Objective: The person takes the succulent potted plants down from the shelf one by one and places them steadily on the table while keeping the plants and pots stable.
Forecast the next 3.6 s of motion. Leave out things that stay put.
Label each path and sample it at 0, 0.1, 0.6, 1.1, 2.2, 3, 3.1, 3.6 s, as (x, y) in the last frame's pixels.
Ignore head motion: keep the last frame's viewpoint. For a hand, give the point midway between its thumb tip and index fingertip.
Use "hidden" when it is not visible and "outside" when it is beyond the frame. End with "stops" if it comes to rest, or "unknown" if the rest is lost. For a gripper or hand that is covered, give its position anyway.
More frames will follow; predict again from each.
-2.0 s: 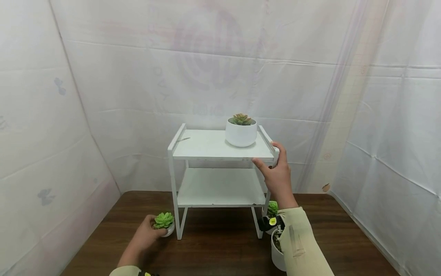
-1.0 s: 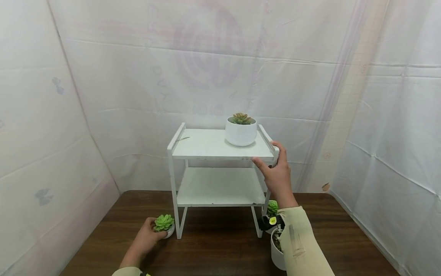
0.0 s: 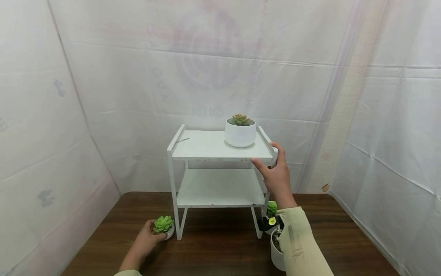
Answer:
left hand: (156, 228) (156, 228) (155, 224) (157, 219) (160, 198) (159, 186) (159, 185) (160, 181)

